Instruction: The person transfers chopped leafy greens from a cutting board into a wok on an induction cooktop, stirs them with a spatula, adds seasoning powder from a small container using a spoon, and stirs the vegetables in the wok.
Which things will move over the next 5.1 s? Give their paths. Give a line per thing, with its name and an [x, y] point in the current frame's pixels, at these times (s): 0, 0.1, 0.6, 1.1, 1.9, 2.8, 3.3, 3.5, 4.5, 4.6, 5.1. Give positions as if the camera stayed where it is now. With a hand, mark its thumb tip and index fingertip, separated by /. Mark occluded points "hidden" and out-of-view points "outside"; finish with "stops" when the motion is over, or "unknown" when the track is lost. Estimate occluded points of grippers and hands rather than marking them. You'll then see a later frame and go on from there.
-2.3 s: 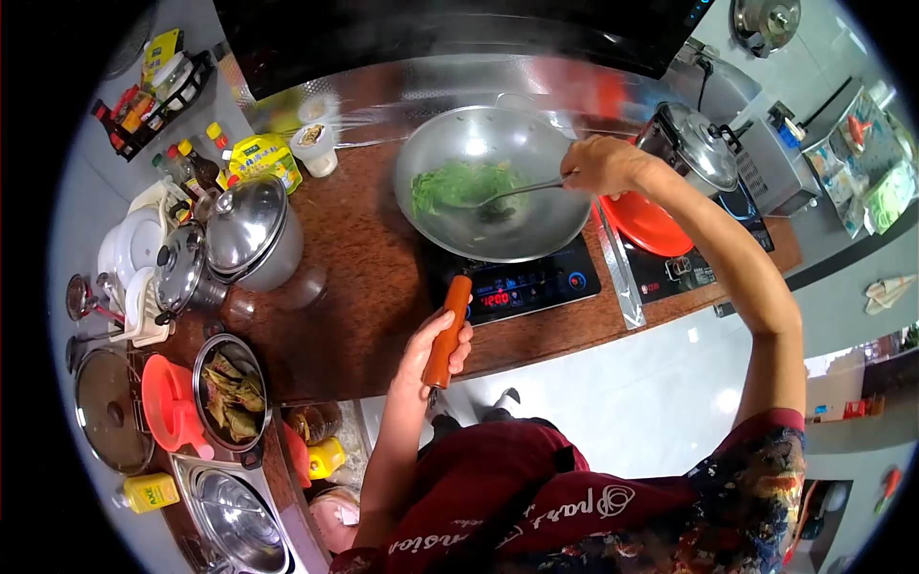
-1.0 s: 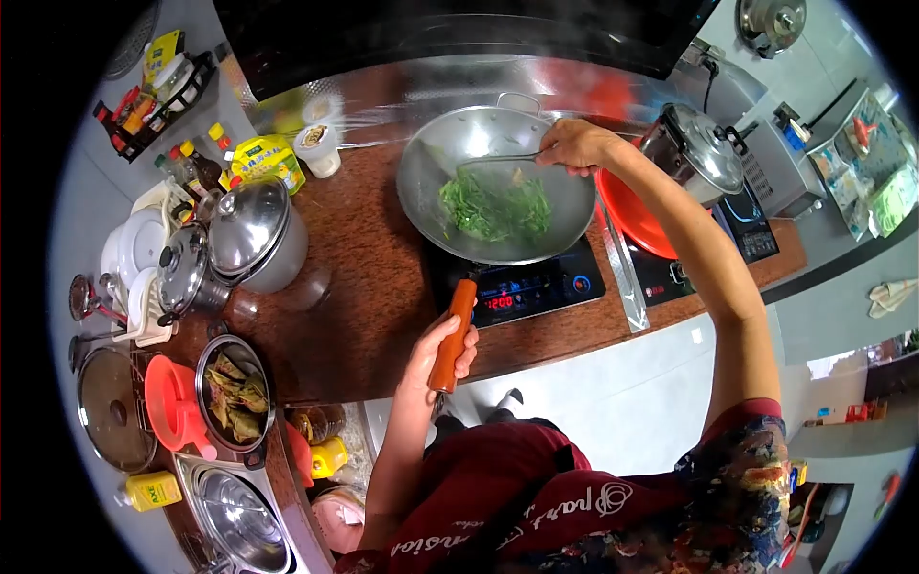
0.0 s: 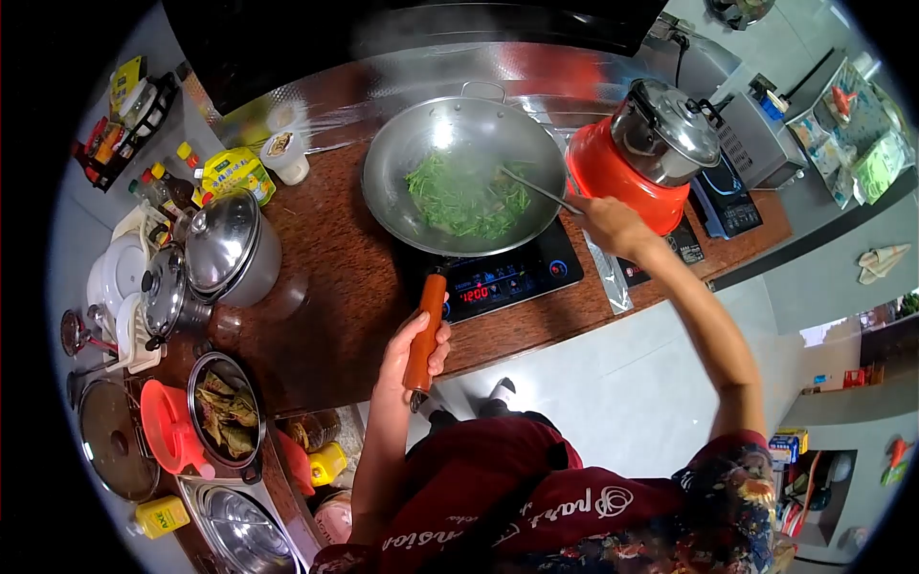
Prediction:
metal spatula: [543, 191] [527, 199] [544, 206] [510, 220] [539, 215] [554, 209] [505, 205] [527, 219] [539, 180] [520, 171] [559, 218]
right hand: [576, 218]/[577, 212] [543, 214]/[550, 206] [614, 239]/[603, 218] [559, 247]/[555, 230] [596, 241]/[595, 223] [602, 234]/[599, 219] [542, 234]/[547, 223] [585, 248]/[594, 233] [589, 218]/[587, 196] [559, 206]/[555, 182] [634, 253]/[627, 242]

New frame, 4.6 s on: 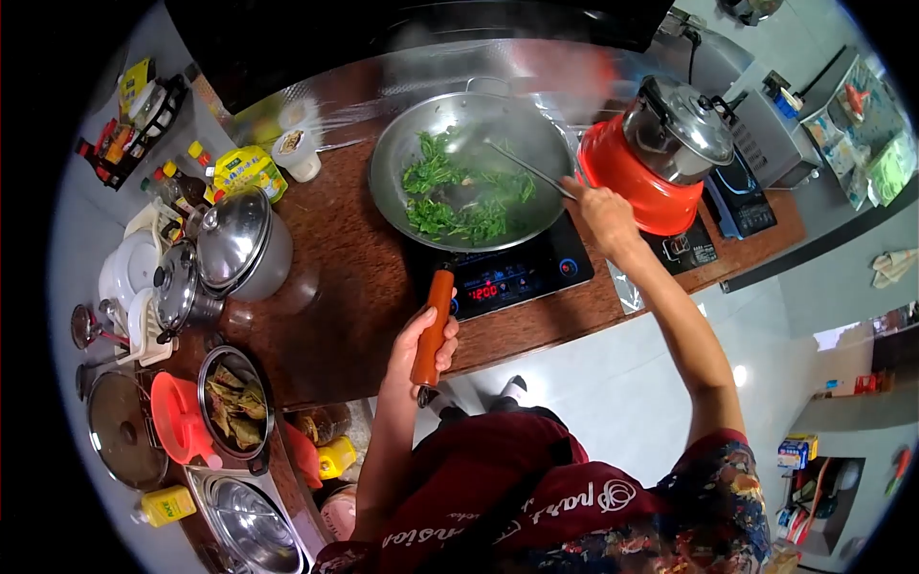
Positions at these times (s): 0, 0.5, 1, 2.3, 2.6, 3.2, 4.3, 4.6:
metal spatula: [528, 168] [566, 216] [518, 211] [574, 178] [573, 167] [487, 124] [503, 167] [519, 155]
chopped leafy greens: [464, 191] [464, 194] [455, 188] [479, 214] [474, 211] [458, 200] [447, 186] [446, 181]
right hand: [568, 204]/[564, 179] [642, 253]/[636, 241] [541, 225]/[552, 215] [638, 208]/[654, 191] [652, 107]/[615, 101] [549, 107]/[543, 106] [540, 148]/[536, 144] [574, 123]/[572, 117]

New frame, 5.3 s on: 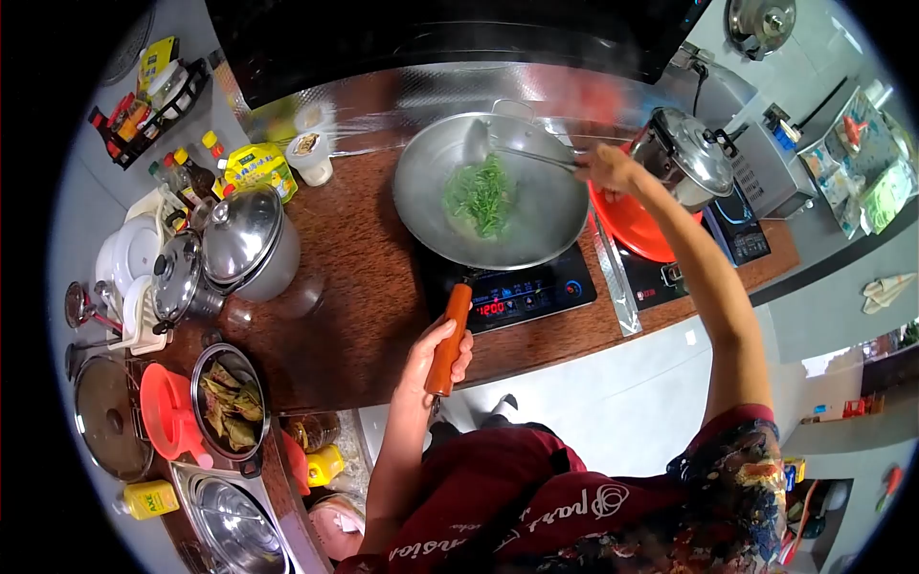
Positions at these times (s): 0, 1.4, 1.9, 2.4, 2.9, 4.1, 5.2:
metal spatula: [528, 155] [568, 249] [553, 229] [550, 220] [530, 237] [565, 243] [538, 230]
chopped leafy greens: [480, 198] [488, 219] stops
right hand: [577, 174]/[576, 169] [587, 270]/[585, 285] [568, 240]/[563, 257] [579, 245]/[583, 247] [571, 272]/[576, 268] [612, 276]/[616, 281] [566, 253]/[573, 249]

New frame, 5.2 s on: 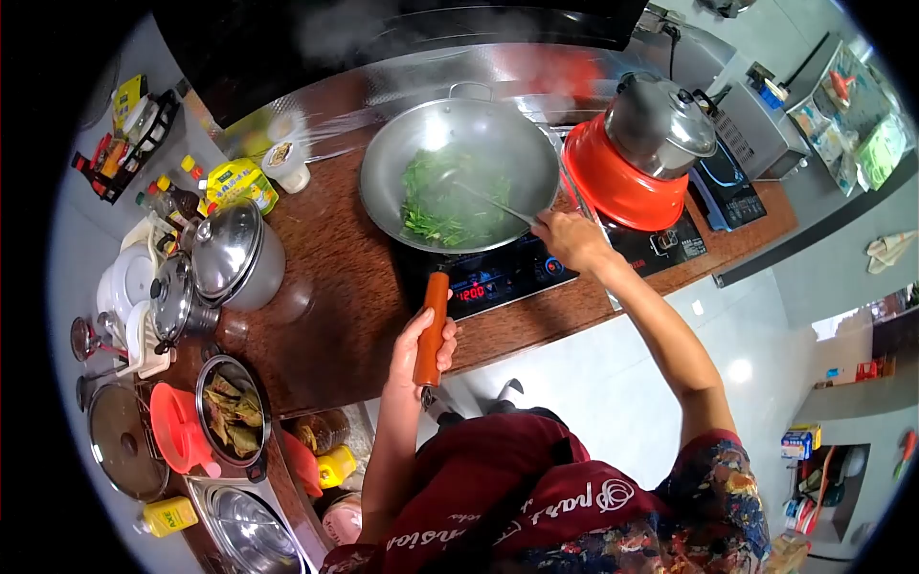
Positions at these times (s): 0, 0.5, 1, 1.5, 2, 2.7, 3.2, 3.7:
metal spatula: [505, 208] [529, 205] [502, 209] [545, 169] [471, 142] [462, 126] [538, 178] [496, 141]
chopped leafy greens: [454, 197] [453, 195] [456, 196] [448, 193] [429, 190] [421, 176] [425, 190] [449, 185]
right hand: [536, 228]/[545, 224] [570, 222]/[584, 218] [546, 231]/[554, 228] [618, 162]/[597, 141] [533, 106]/[525, 109] [512, 122]/[514, 122] [586, 150]/[583, 147] [531, 130]/[537, 143]

